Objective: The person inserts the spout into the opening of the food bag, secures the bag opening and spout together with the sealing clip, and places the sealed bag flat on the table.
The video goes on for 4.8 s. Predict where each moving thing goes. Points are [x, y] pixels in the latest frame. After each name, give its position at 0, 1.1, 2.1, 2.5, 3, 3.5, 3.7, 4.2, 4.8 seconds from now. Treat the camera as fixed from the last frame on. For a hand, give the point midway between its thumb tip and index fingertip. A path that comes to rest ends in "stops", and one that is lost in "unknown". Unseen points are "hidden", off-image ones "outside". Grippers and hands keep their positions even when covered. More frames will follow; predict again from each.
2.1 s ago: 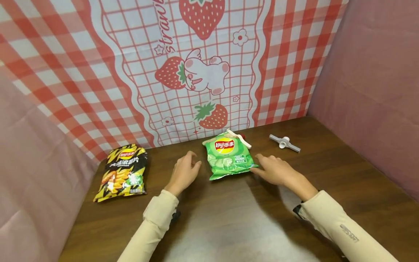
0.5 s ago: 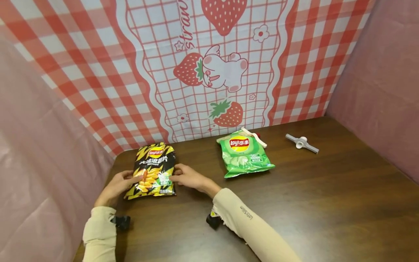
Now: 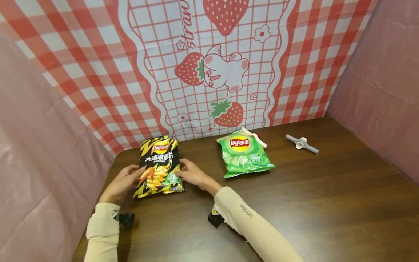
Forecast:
black and yellow chip bag: [160, 167] [195, 156] [249, 168] stops
gray sealing clip: [303, 144] [303, 144] [303, 144] [303, 144] [303, 144] [303, 144] [308, 143] [306, 142] [276, 133]
white plastic spout: [301, 144] [301, 144] [301, 144] [301, 144] [301, 144] [301, 144] [304, 145] [298, 142] [267, 133]
left hand: [150, 168] [184, 160] [236, 167] [234, 165] [234, 165] [231, 162] [230, 160] [223, 156] [226, 150]
right hand: [180, 166] [216, 154] [265, 169] [264, 170] [286, 151] [306, 151] [309, 154] [307, 146] [281, 136]

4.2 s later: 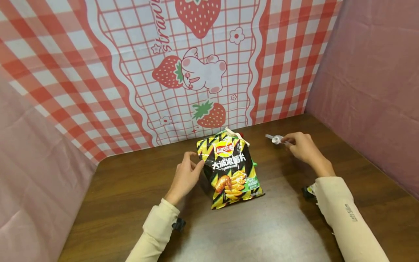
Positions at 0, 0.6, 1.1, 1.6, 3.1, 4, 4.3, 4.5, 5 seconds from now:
gray sealing clip: [279, 140] [240, 133] [215, 153] [225, 151] [216, 163] [222, 166] [220, 165] [220, 163] [221, 161]
white plastic spout: [277, 140] [241, 132] [218, 155] [225, 154] [221, 166] [223, 168] [222, 163] [224, 164] [228, 160]
left hand: [205, 157] [205, 151] [212, 154] [221, 163] [213, 155] [219, 158] [216, 157] stops
right hand: [287, 143] [258, 135] [238, 152] [237, 146] [226, 159] [234, 164] [228, 161] stops

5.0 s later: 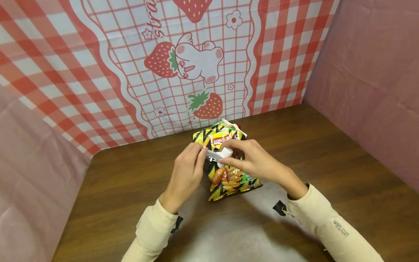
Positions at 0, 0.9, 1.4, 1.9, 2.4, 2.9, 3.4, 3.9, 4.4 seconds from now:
gray sealing clip: [217, 156] [214, 156] [214, 156] [213, 156] [214, 155] [208, 154] [197, 151] [200, 148] [212, 164]
white plastic spout: [225, 154] [226, 156] [226, 155] [226, 155] [225, 155] [221, 155] [214, 157] [215, 153] [218, 152]
left hand: [210, 152] [208, 153] [209, 152] [208, 153] [206, 152] [201, 149] [207, 148] stops
right hand: [224, 157] [225, 160] [225, 159] [225, 160] [225, 158] [221, 156] [213, 159] [215, 153] [217, 152]

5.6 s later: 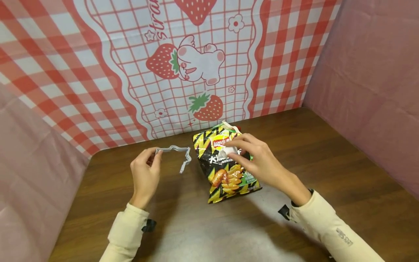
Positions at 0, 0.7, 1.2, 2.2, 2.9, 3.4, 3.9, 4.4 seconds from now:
black and yellow chip bag: [225, 164] [225, 164] [225, 164] [228, 164] [227, 165] [220, 170] [218, 173] [216, 175]
gray sealing clip: [179, 151] [178, 159] [192, 173] stops
white plastic spout: [227, 152] [230, 148] [233, 148] [247, 137] [251, 131] [250, 132] [239, 145] [235, 151]
left hand: [166, 150] [169, 157] [173, 170] [210, 132] [209, 134] [204, 144] [206, 152] [203, 153]
right hand: [230, 152] [232, 147] [234, 147] [251, 135] [257, 129] [256, 130] [246, 144] [240, 151]

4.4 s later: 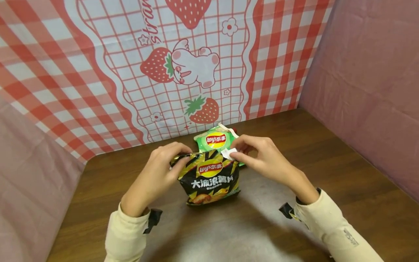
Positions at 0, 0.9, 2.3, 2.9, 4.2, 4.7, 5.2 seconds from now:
black and yellow chip bag: [209, 178] [207, 179] [205, 183] [183, 183] [137, 186] stops
gray sealing clip: [183, 178] [183, 178] [183, 178] [183, 178] [183, 178] [167, 184] [167, 187]
white plastic spout: [230, 154] [227, 158] [228, 164] [201, 155] [155, 153] stops
left hand: [197, 157] [219, 157] [224, 166] [196, 160] [152, 157] stops
right hand: [234, 154] [230, 159] [225, 168] [219, 160] [198, 177] [196, 184] [197, 186]

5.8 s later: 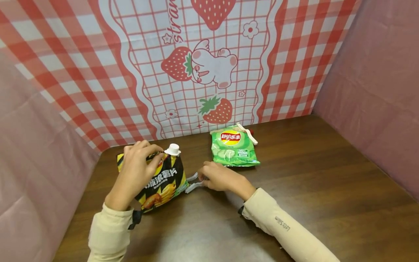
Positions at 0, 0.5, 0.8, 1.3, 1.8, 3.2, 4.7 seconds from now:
black and yellow chip bag: [156, 181] [158, 181] [163, 179] [181, 173] [189, 174] [198, 178] [198, 180]
gray sealing clip: [194, 183] [207, 166] [215, 160] [233, 155] [242, 151] [228, 148] [229, 158]
white plastic spout: [173, 150] [174, 150] [180, 148] [197, 145] [206, 146] [217, 152] [218, 154]
left hand: [169, 153] [171, 153] [176, 152] [193, 149] [202, 151] [211, 156] [212, 157]
right hand: [206, 182] [213, 167] [222, 165] [236, 161] [240, 160] [227, 160] [221, 162]

